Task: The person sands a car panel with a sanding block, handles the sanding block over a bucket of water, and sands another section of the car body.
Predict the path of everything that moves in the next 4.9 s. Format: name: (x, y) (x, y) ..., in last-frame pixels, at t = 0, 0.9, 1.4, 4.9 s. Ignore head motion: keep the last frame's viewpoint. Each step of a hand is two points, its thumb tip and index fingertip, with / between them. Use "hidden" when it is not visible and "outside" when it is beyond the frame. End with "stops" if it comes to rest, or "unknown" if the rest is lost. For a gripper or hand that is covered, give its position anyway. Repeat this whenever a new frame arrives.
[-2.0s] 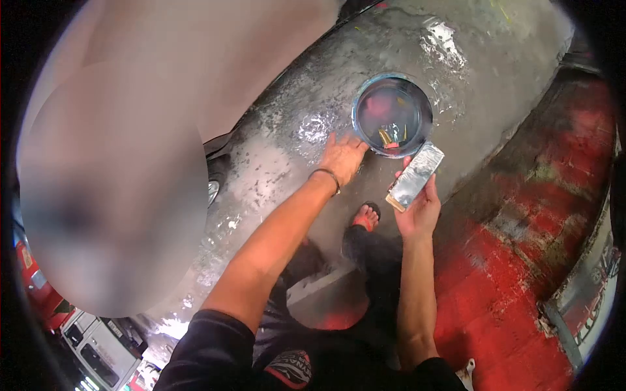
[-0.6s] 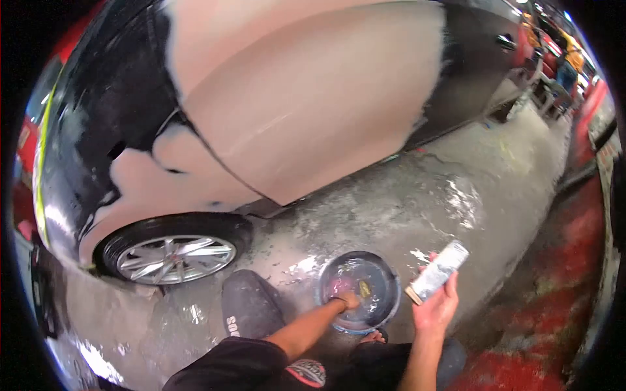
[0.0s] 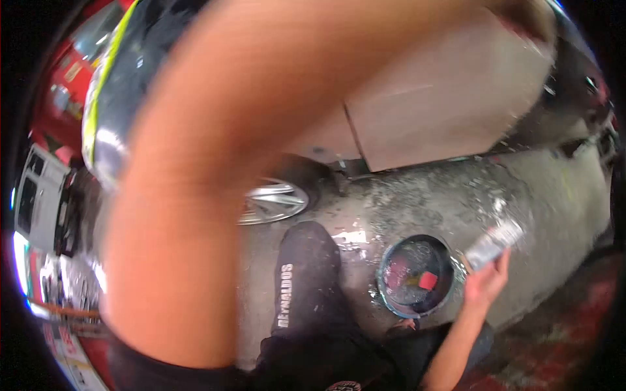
sanding block wrapped in sandpaper: (491, 245) (535, 82) (523, 77) (417, 135)
left hand: (450, 62)/(449, 52) outside outside outside
right hand: (506, 251)/(499, 234) (535, 74)/(544, 78) (521, 68)/(530, 72) (413, 126)/(432, 131)

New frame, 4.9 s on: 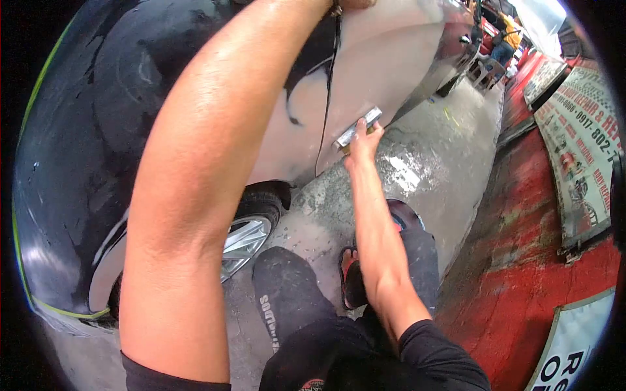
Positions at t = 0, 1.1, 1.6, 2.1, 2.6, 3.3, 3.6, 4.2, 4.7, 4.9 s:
sanding block wrapped in sandpaper: (358, 128) (381, 77) (423, 60) (443, 52) (444, 51) (417, 64) (402, 78) (394, 98) (371, 121) (359, 125)
left hand: outside (377, 3)/outside outside outside outside outside (358, 4)/outside (351, 3)/outside (356, 9)/outside (354, 9)/outside
right hand: (355, 122)/(366, 121) (363, 88)/(386, 73) (408, 64)/(423, 56) (430, 52)/(440, 47) (432, 53)/(444, 46) (406, 69)/(420, 60) (393, 83)/(406, 77) (393, 91)/(401, 90) (365, 120)/(374, 119) (350, 127)/(363, 122)

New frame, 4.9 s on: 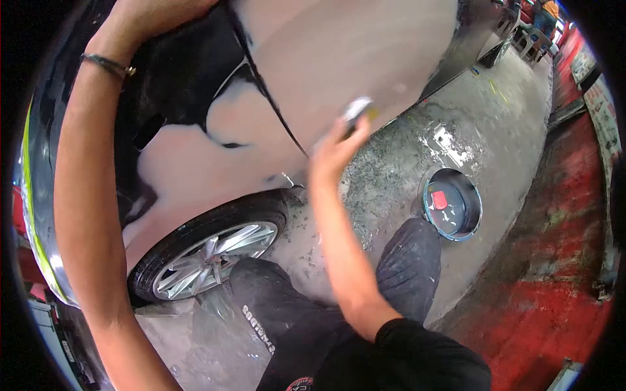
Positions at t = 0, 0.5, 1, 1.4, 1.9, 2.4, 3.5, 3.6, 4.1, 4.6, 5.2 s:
sanding block wrapped in sandpaper: (354, 115) (380, 104) (376, 112) (404, 84) (379, 100) (343, 127) (352, 103) (361, 105) (341, 120) (341, 114) (378, 84)
right hand: (340, 120)/(361, 110) (373, 102)/(385, 100) (375, 104)/(383, 100) (398, 80)/(406, 75) (366, 106)/(384, 96) (334, 131)/(359, 114) (347, 106)/(369, 96) (352, 109)/(370, 102) (332, 126)/(353, 116) (330, 119)/(354, 105) (370, 92)/(392, 73)

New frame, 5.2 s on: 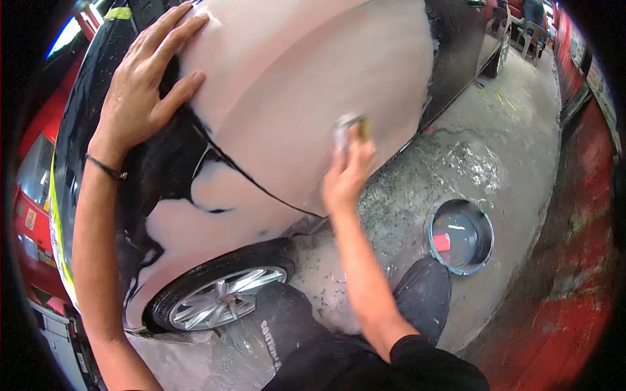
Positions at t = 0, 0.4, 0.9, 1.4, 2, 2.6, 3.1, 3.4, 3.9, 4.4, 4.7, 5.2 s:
sanding block wrapped in sandpaper: (350, 133) (345, 106) (406, 70) (421, 90) (401, 118) (379, 137) (402, 116) (372, 109) (316, 152) (350, 144) (393, 126) (340, 172)
left hand: (194, 70)/(207, 16) (196, 70)/(211, 15) (194, 71)/(208, 14) (192, 72)/(209, 15) (195, 70)/(210, 18) (196, 68)/(209, 17) (192, 68)/(204, 18) (194, 70)/(210, 16) (194, 70)/(208, 14) (196, 70)/(211, 14) (204, 73)/(205, 13) (190, 84)/(186, 25)
right hand: (344, 142)/(362, 119) (333, 131)/(344, 104) (389, 81)/(408, 65) (413, 89)/(423, 84) (394, 117)/(402, 114) (378, 131)/(386, 128) (400, 107)/(406, 104) (361, 115)/(384, 97) (310, 159)/(328, 133) (339, 152)/(361, 136) (389, 121)/(398, 117) (338, 166)/(353, 160)

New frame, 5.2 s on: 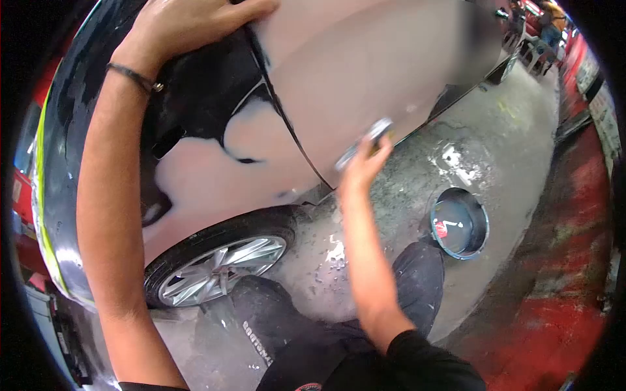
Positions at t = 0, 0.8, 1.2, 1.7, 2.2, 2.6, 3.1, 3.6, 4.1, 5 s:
sanding block wrapped in sandpaper: (365, 143) (393, 88) (445, 49) (444, 34) (426, 33) (394, 73) (408, 67) (442, 62) (440, 82) (417, 102)
left hand: (267, 6)/outside outside outside outside outside outside outside outside outside outside
right hand: (366, 136)/(378, 133) (377, 96)/(398, 84) (432, 54)/(448, 43) (434, 46)/(445, 27) (423, 48)/(430, 27) (390, 81)/(407, 56) (397, 79)/(416, 61) (427, 69)/(445, 60) (433, 78)/(441, 75) (411, 96)/(412, 103)

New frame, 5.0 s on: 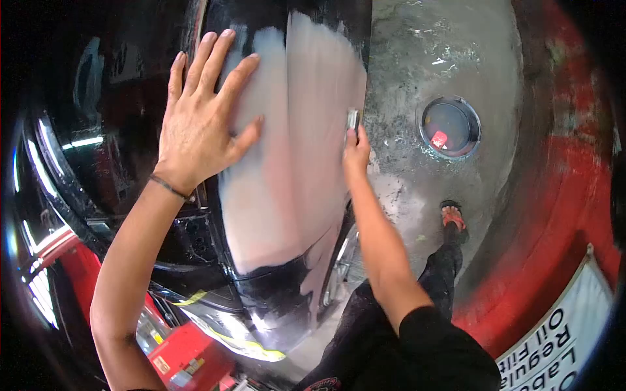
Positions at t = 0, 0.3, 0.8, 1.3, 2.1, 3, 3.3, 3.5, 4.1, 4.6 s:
sanding block wrapped in sandpaper: (353, 126) (327, 189) (337, 200) (335, 218) (353, 168) (334, 149) (356, 92) (318, 138) (315, 166) (318, 144)
right hand: (347, 133)/(350, 125) (329, 193)/(339, 174) (335, 207)/(345, 190) (333, 217)/(343, 204) (349, 175)/(352, 170) (331, 159)/(342, 139) (347, 105)/(353, 96) (319, 143)/(329, 120) (310, 171)/(316, 148) (313, 146)/(322, 121)

